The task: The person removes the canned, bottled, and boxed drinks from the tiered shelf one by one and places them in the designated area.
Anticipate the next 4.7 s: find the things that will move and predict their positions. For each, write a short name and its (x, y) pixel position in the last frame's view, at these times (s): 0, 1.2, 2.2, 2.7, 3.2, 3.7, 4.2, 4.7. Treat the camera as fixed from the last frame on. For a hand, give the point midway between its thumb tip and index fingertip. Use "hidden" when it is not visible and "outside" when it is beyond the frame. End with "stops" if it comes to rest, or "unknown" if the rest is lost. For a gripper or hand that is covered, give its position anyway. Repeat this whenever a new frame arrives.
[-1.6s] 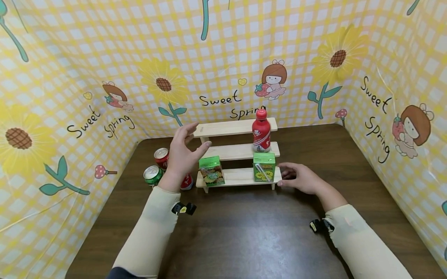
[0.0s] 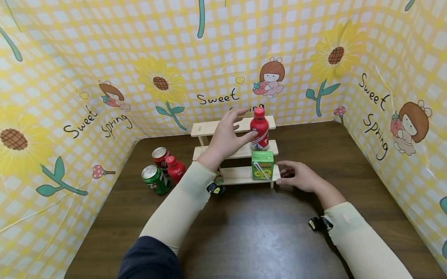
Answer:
red plastic drink bottle: (259, 131) (259, 130) (257, 128) (253, 127) (251, 126) (249, 126) (245, 126) (235, 127)
left hand: (244, 121) (255, 124) (253, 122) (249, 121) (248, 120) (245, 119) (241, 119) (231, 123)

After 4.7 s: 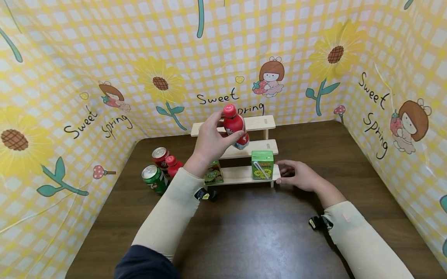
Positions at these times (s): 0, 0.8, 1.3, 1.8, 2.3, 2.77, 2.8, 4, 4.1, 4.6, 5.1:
red plastic drink bottle: (235, 127) (219, 128) (202, 124) (184, 129) (172, 143) (166, 155) (166, 154) (156, 186) (156, 188) (158, 193) (158, 192)
left hand: (231, 122) (214, 121) (197, 118) (180, 123) (167, 136) (162, 148) (162, 149) (149, 180) (149, 182) (150, 186) (151, 187)

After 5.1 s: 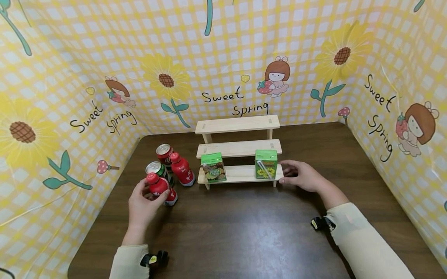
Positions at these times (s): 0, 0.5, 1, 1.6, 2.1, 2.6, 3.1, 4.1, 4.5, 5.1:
left hand: (155, 183) (155, 184) (150, 180) (148, 178) (153, 175) (161, 171) (174, 168) (196, 160) (201, 159) (204, 160)

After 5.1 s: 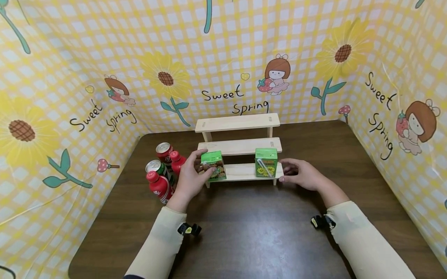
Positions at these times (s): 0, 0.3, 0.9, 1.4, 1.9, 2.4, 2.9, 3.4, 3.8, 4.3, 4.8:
red plastic drink bottle: (161, 188) (161, 188) (161, 188) (161, 188) (161, 188) (150, 183) (154, 187) stops
green and brown juice box: (214, 165) (214, 165) (212, 168) (200, 173) (191, 180) (185, 182) (186, 187) stops
left hand: (204, 159) (205, 159) (202, 161) (191, 166) (181, 174) (174, 177) (176, 181) stops

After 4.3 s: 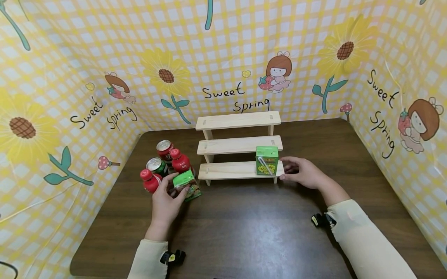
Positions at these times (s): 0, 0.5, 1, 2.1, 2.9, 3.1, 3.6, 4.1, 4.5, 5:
left hand: (177, 180) (178, 179) (180, 172) (215, 159) (241, 155) (247, 155) (256, 154) (257, 154) (256, 154) (250, 156)

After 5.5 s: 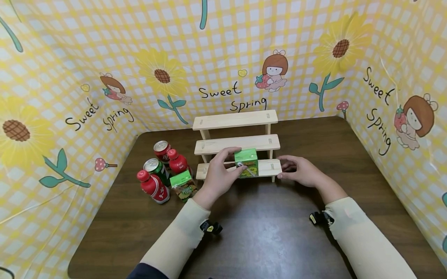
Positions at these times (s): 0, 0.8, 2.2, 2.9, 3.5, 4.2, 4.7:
green juice box with straw: (247, 164) (230, 173) (196, 196) (176, 202) (173, 203) stops
left hand: (236, 158) (219, 168) (182, 192) (163, 196) (160, 198) stops

